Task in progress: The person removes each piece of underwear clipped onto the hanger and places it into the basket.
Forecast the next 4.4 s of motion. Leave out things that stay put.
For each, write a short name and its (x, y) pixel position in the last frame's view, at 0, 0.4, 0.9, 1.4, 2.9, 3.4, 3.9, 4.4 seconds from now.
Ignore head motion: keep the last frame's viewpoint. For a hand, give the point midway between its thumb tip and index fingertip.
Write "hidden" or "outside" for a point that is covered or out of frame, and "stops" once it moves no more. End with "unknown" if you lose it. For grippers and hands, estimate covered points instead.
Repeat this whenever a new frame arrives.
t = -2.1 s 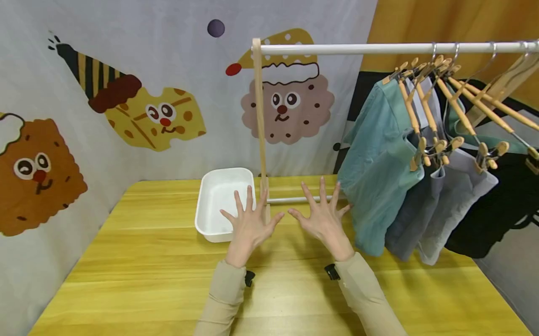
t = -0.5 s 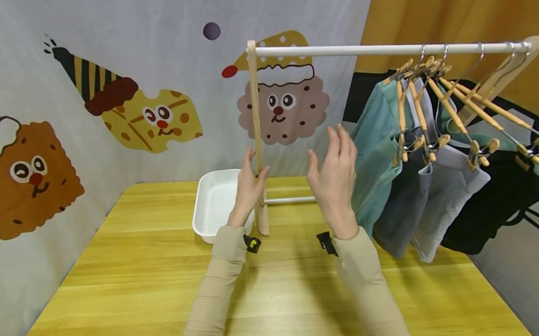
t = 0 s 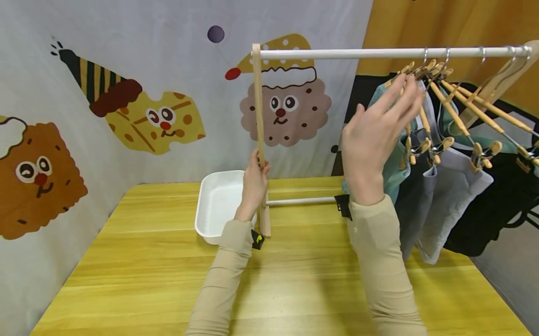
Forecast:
teal underwear: (394, 173) (367, 163) (368, 157) (362, 156) (337, 202) (323, 216) (315, 221) (312, 221)
wooden clip hanger: (407, 110) (408, 110) (410, 105) (401, 105) (358, 155) (332, 172) (323, 180) (321, 182)
left hand: (266, 157) (267, 156) (267, 157) (268, 157) (254, 143) (259, 141) (260, 155) (258, 162)
right hand: (385, 86) (419, 107) (424, 120) (414, 121) (374, 155) (347, 170) (340, 177) (338, 179)

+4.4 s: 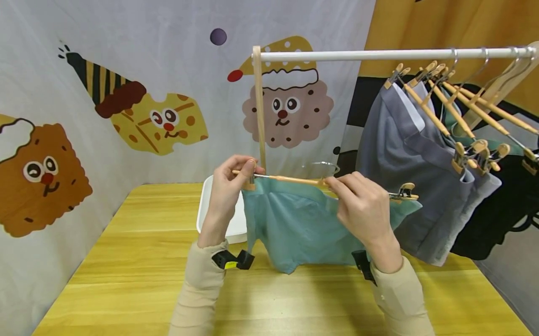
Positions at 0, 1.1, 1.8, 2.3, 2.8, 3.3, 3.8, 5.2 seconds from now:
teal underwear: (310, 222) (307, 226) (312, 245) (333, 267) (331, 268) (330, 268) (336, 264) (337, 259)
wooden clip hanger: (321, 183) (319, 183) (316, 184) (314, 184) (307, 187) (301, 190) (294, 191) (284, 189)
left hand: (258, 163) (253, 164) (250, 164) (247, 161) (277, 177) (282, 187) (274, 188) (266, 186)
right hand: (338, 180) (336, 182) (331, 182) (328, 182) (320, 186) (313, 188) (343, 180) (356, 182)

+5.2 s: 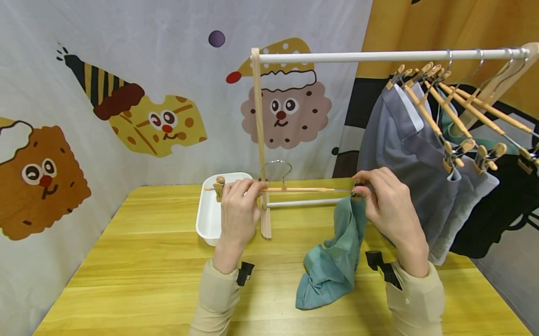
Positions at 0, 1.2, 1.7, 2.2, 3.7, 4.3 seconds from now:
teal underwear: (337, 259) (337, 259) (328, 266) (328, 266) (335, 267) (320, 256)
wooden clip hanger: (284, 189) (284, 189) (285, 191) (296, 194) (320, 187) (327, 186)
left hand: (266, 187) (267, 187) (267, 188) (278, 192) (340, 267) (324, 252)
right hand: (355, 182) (360, 180) (358, 181) (318, 188) (337, 189) (341, 188)

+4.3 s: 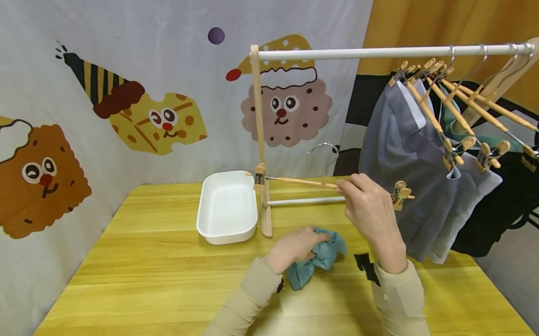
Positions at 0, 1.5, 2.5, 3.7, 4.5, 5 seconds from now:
teal underwear: (321, 255) (233, 201) (222, 203) stops
wooden clip hanger: (328, 185) (331, 183) (334, 182) (327, 106) (295, 105) (293, 108)
left hand: (324, 250) (231, 190) (265, 173) stops
right hand: (341, 186) (350, 184) (353, 184) (350, 108) (314, 110) (295, 113)

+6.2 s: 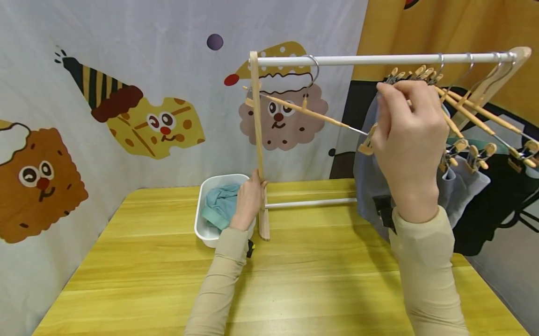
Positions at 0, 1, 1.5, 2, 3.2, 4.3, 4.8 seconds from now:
dark grey underwear: (373, 183) (382, 168) (380, 162) (382, 157) (359, 193) (329, 216) (327, 221)
wooden clip hanger: hidden (418, 112) (418, 116) (424, 117) (370, 141) (338, 171) (334, 175)
left hand: (264, 176) (264, 176) (264, 176) (265, 176) (265, 176) (256, 146) (267, 156)
right hand: (386, 87) (423, 127) (435, 128) (435, 130) (400, 156) (366, 177) (364, 180)

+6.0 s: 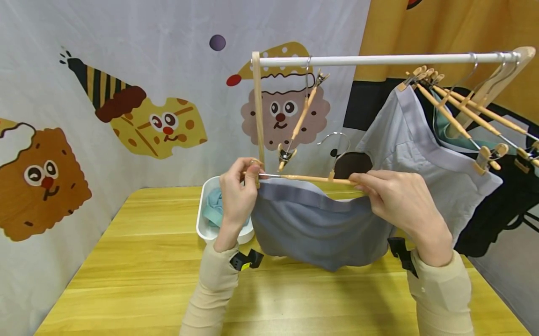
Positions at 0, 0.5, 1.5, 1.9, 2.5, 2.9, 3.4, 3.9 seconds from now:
dark grey underwear: (323, 226) (323, 226) (323, 226) (338, 245) (358, 262) stops
left hand: (262, 163) (261, 164) (261, 165) (260, 165) (262, 156) (291, 171) (302, 177) (296, 179)

